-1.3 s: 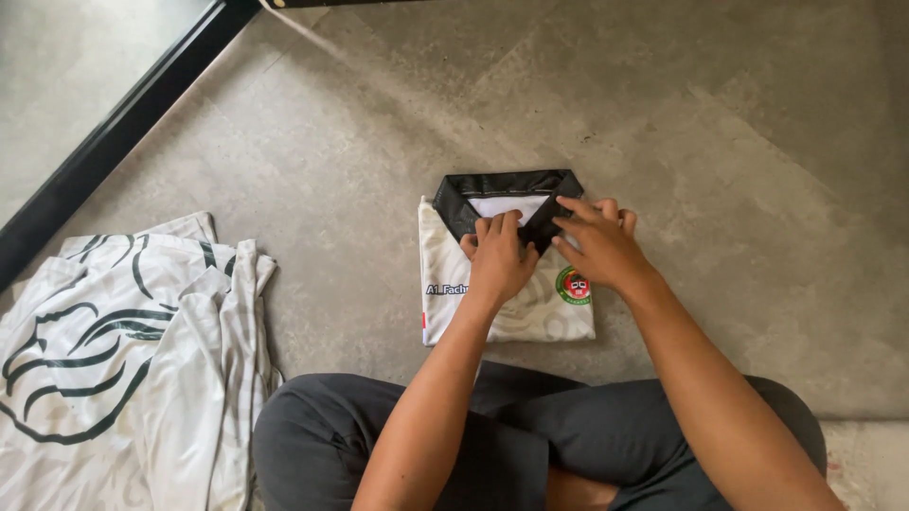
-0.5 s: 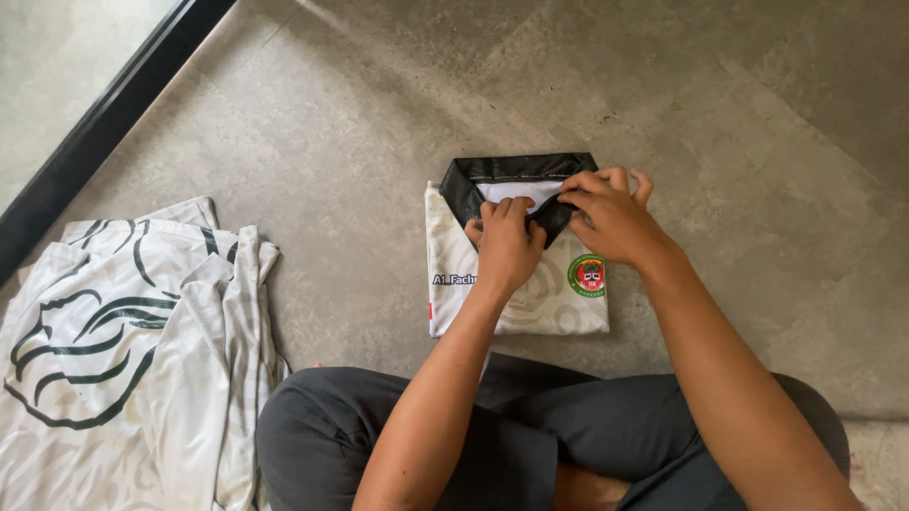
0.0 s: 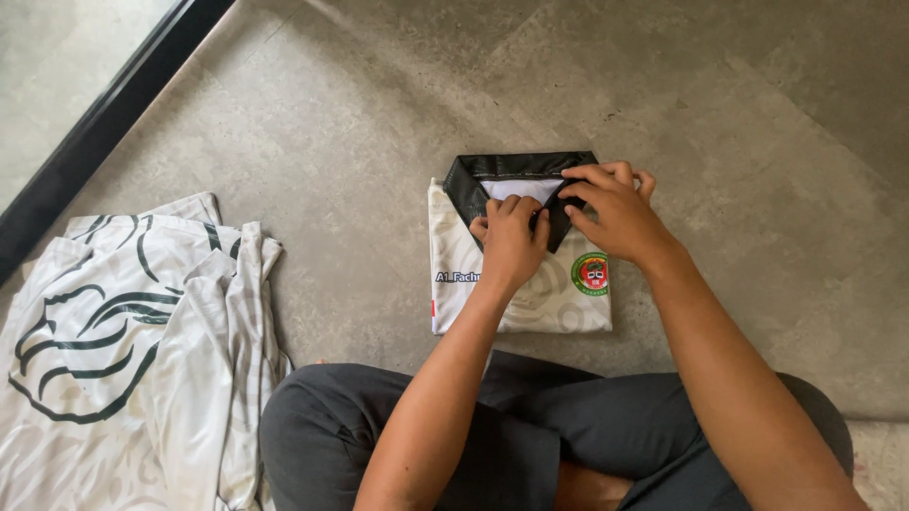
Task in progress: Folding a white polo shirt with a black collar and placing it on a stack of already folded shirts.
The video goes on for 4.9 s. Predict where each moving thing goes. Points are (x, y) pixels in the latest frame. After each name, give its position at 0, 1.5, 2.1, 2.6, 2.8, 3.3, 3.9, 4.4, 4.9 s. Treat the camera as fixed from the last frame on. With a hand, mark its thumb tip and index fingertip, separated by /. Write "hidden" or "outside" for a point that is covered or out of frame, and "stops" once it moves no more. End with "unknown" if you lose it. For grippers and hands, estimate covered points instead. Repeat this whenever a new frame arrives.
white polo shirt with black collar: (520, 246) (518, 246) (522, 244) (521, 246) (517, 247) (517, 243) (528, 240) (545, 227) (543, 226)
left hand: (546, 218)/(543, 214) (591, 267)/(558, 211) (591, 265)/(568, 210) (476, 203)/(460, 167) (484, 202)/(455, 171) (486, 200)/(457, 165) (472, 209)/(439, 185) (479, 246)/(458, 246) (474, 254)/(463, 253)
right hand: (571, 210)/(566, 201) (566, 226)/(575, 189) (543, 220)/(549, 178) (500, 263)/(496, 220) (498, 271)/(500, 226) (493, 270)/(501, 220) (535, 295)/(542, 243) (614, 281)/(636, 253) (612, 271)/(624, 258)

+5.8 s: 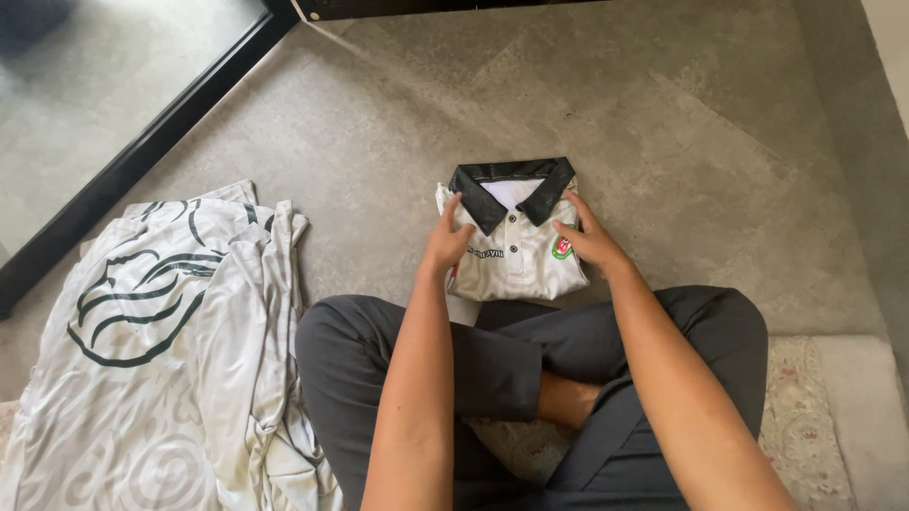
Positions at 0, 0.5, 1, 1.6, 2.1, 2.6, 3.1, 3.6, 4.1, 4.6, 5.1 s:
white polo shirt with black collar: (513, 231) (513, 227) (517, 209) (535, 208) (766, 233) (831, 439) (813, 442) (809, 438) (824, 433) (797, 407) (789, 405)
left hand: (469, 223)/(458, 196) (477, 225)/(478, 207) (479, 212)/(484, 190) (494, 204)/(507, 180) (708, 197)/(752, 180) (822, 383)/(842, 383) (778, 369)/(807, 375) (779, 357)/(772, 335) (802, 369)/(809, 349) (783, 423)/(815, 420) (773, 410)/(797, 408)
right hand: (552, 227)/(564, 194) (550, 218)/(547, 206) (543, 217)/(550, 194) (575, 212)/(571, 189) (808, 273)/(830, 243) (819, 461)/(849, 467) (821, 471)/(842, 478) (789, 460)/(856, 481) (777, 433)/(807, 442) (846, 445)/(843, 433) (792, 426)/(816, 432)

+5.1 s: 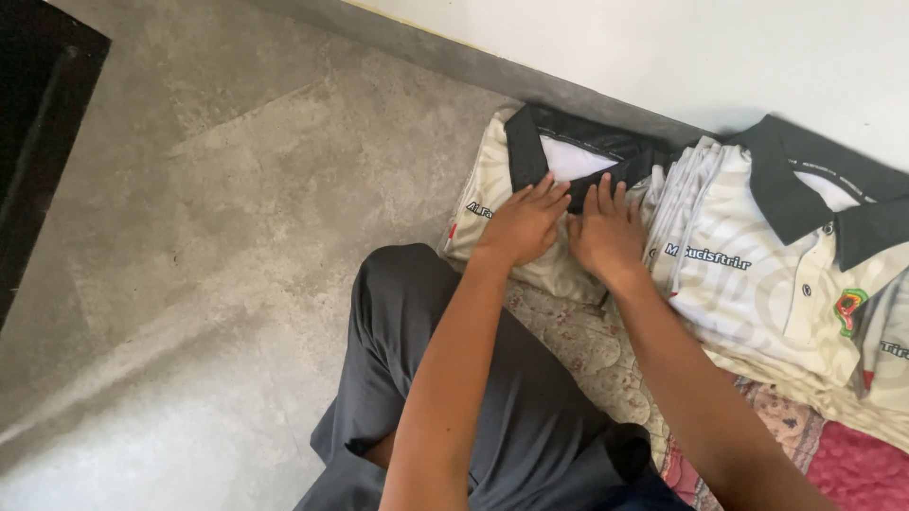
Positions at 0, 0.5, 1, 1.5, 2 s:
white polo shirt with black collar: (557, 203) (575, 204) (576, 205) (573, 207) (561, 203)
left hand: (551, 227)/(563, 197) (517, 209)/(504, 211) (476, 206)/(462, 199) (503, 190)/(496, 165) (556, 215)/(533, 166)
right hand: (574, 219)/(595, 190) (548, 245)/(601, 213) (552, 245)/(602, 214) (547, 246)/(597, 213) (540, 246)/(590, 211)

